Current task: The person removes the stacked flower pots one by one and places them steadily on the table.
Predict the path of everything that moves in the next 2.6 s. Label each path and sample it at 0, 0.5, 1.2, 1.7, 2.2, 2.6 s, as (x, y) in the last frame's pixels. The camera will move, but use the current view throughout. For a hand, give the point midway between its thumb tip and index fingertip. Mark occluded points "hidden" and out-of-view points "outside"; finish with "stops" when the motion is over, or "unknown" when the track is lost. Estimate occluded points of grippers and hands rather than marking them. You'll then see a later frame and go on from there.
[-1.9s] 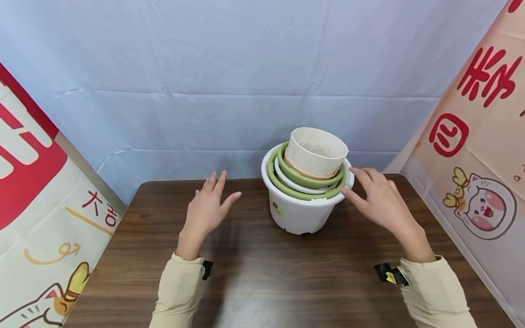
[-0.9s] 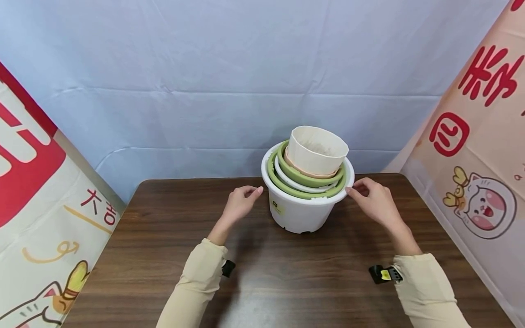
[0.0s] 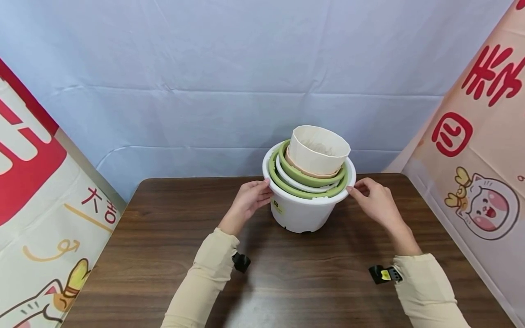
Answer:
right hand: (357, 188) (357, 188) (360, 176) (361, 160) (359, 150) (354, 146)

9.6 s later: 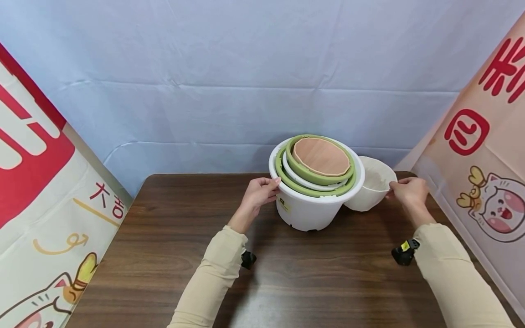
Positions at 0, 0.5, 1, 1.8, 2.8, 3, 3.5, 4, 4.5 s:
right hand: (398, 185) (396, 185) (397, 181) (395, 172) (381, 153) (378, 152) (368, 149) (359, 151) (353, 152)

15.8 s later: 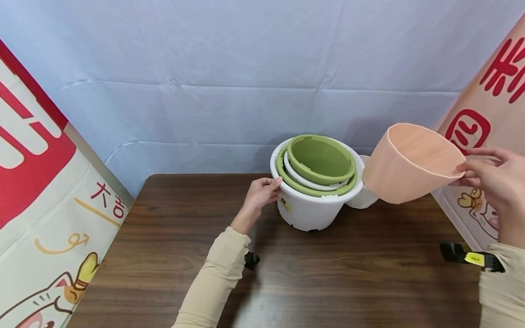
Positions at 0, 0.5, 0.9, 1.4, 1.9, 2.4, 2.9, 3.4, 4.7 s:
peach faceted flower pot: (411, 164) (415, 170) (412, 181) (404, 198) (396, 213) (390, 220) stops
right hand: (464, 155) (468, 163) (462, 175) (454, 195) (441, 210) (430, 219) (429, 221) (431, 222) (438, 215)

